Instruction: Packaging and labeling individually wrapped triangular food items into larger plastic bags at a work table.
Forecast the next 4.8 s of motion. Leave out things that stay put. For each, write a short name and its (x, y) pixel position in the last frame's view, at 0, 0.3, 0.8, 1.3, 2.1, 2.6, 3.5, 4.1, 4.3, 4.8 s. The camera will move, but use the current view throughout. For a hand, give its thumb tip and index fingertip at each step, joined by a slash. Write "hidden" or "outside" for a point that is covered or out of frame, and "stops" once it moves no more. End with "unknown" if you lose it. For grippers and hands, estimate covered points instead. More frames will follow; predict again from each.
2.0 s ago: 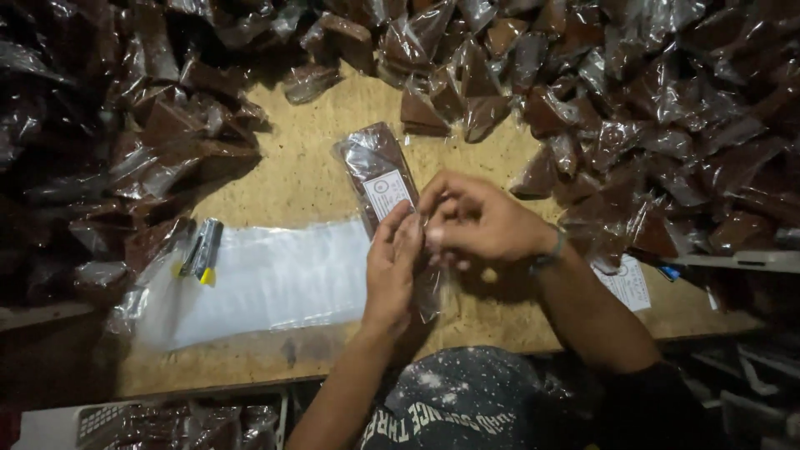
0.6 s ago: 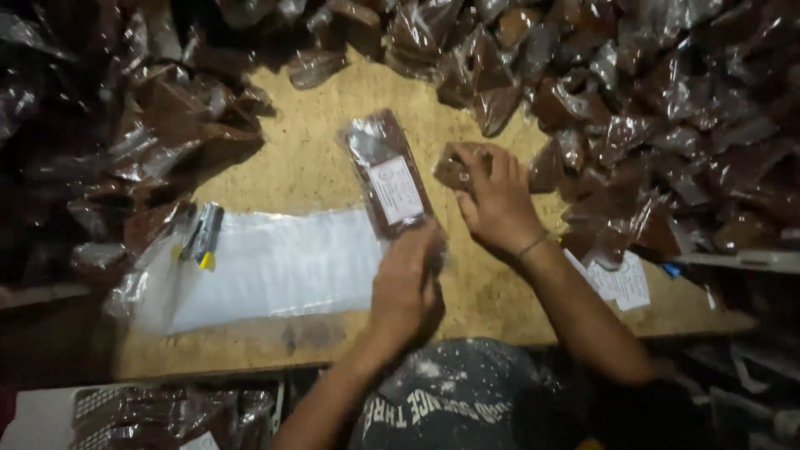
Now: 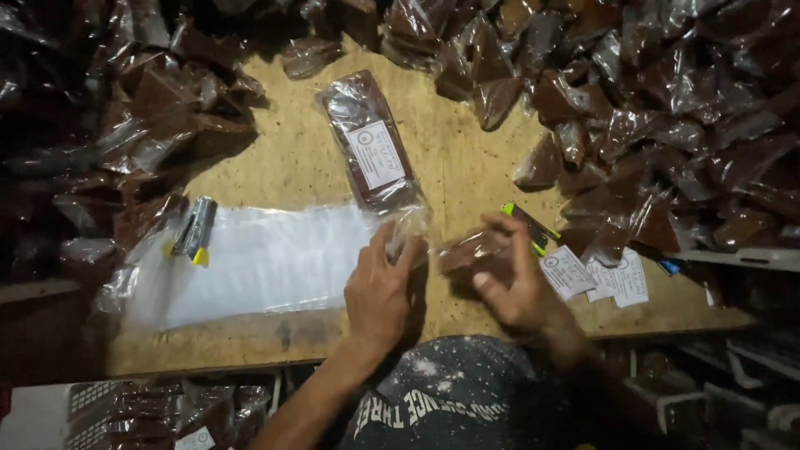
filled plastic bag with white label: (372, 153) (374, 151) (377, 149) (390, 160) (395, 175) (412, 157) (455, 304) (450, 281) (479, 268) (469, 264)
wrapped brown triangular piece: (470, 254) (462, 246) (455, 239) (429, 224) (422, 227) (431, 216) hidden hidden hidden hidden
left hand: (415, 261)/(419, 241) (403, 258)/(410, 241) (434, 265)/(443, 213) (442, 268)/(461, 222) (448, 276)/(433, 255) (469, 275)/(469, 262) (497, 233)/(480, 138) (443, 218)/(455, 227) (474, 247)/(479, 223) (445, 254)/(445, 250)
right hand: (476, 281)/(484, 220) (472, 265)/(477, 214) (446, 258)/(437, 228) (441, 242)/(437, 228) (437, 244)/(452, 202) (443, 221)/(447, 188) (502, 291)/(523, 305) (550, 247)/(546, 239) (504, 236)/(508, 226) (562, 207)/(573, 213)

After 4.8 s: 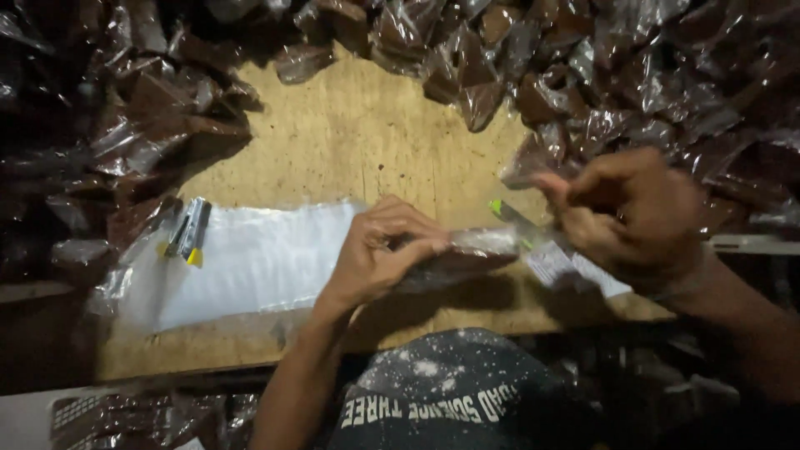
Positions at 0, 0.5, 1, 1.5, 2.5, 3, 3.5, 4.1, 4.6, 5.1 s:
filled plastic bag with white label: (465, 254) (457, 245) (462, 268) (453, 253) (458, 270) (463, 269) (484, 268) (480, 289) (456, 275) (480, 312)
green and black stapler: (515, 221) (515, 221) hidden hidden hidden (512, 218) (570, 196) (539, 220) (467, 176) (477, 191)
left hand: (442, 245)/(442, 241) (431, 248)/(430, 243) (474, 281)/(471, 258) (467, 251)/(461, 209) (468, 243)/(449, 208) (454, 237)/(460, 233) (472, 234)/(482, 233) (490, 252)/(482, 243) (431, 240)/(441, 245) (422, 248)/(437, 257)
right hand: (549, 199)/(559, 205) (495, 227)/(529, 244) (495, 260)/(515, 260) (467, 238)/(464, 238) (484, 251)/(477, 226) (504, 222)/(523, 211) (567, 190)/(556, 172) (495, 175)/(511, 231) (445, 173)/(454, 164) (486, 278)/(439, 277)

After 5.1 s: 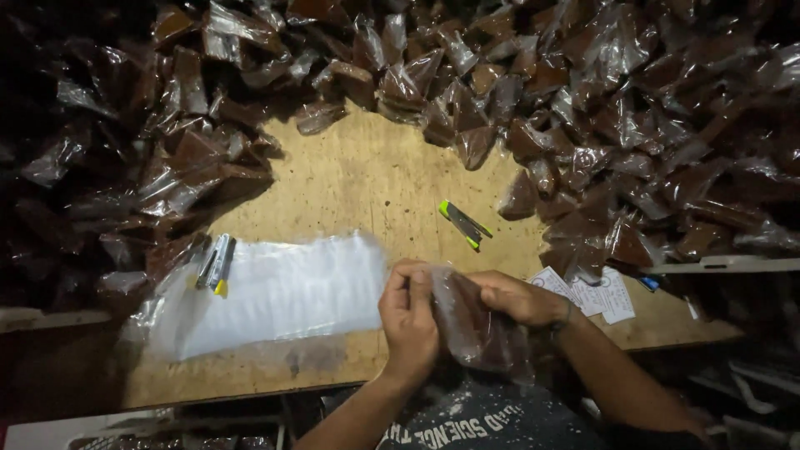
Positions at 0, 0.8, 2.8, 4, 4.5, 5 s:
filled plastic bag with white label: (475, 325) (365, 403) hidden hidden hidden hidden
empty clear plastic bag: hidden hidden (398, 261) (431, 278) (400, 242) hidden
bunch of wrapped brown triangular pieces: (200, 175) (200, 175) (200, 175) (200, 175) (273, 166) (318, 164)
left hand: (420, 268)/(434, 276) (336, 273)/(323, 283) outside/(23, 284) (124, 218)/(45, 236) (176, 145)/(128, 159) (260, 167)/(252, 147)
right hand: (480, 294)/(439, 297) (412, 349)/(391, 320) (468, 323)/(473, 321) (479, 281)/(475, 284) (468, 265)/(463, 260) (324, 216)/(305, 179)

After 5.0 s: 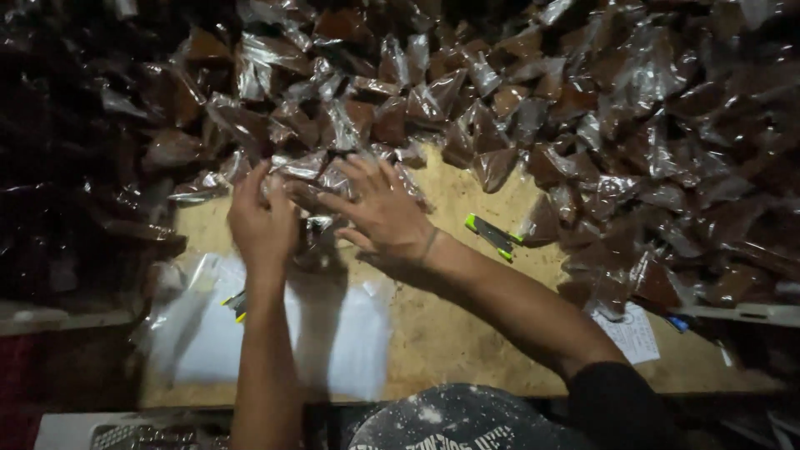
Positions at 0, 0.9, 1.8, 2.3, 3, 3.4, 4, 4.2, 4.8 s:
empty clear plastic bag: hidden hidden (439, 217) (475, 245) (351, 264) (335, 268) (348, 265) (344, 257) (337, 253)
bunch of wrapped brown triangular pieces: (328, 188) (338, 178) (389, 188) (402, 190) (386, 201) stops
wrapped brown triangular piece: hidden hidden (428, 248) (428, 248) (428, 248) (427, 252) (447, 264) (454, 278) (444, 289)
left hand: (275, 183)/(268, 163) (193, 206)/(126, 216) (389, 234)/(345, 154) (399, 217)/(374, 171) (360, 284)/(330, 265) (425, 320)/(403, 326) (423, 337)/(422, 314) (416, 343)/(421, 326) (406, 338)/(426, 300)
right hand: (334, 234)/(317, 198) (271, 213)/(266, 196) (485, 234)/(496, 216) (466, 259)/(466, 246) (417, 289)/(413, 280) (428, 268)/(430, 255) (446, 273)/(458, 249) (458, 296)/(477, 262) (426, 142)/(422, 122)

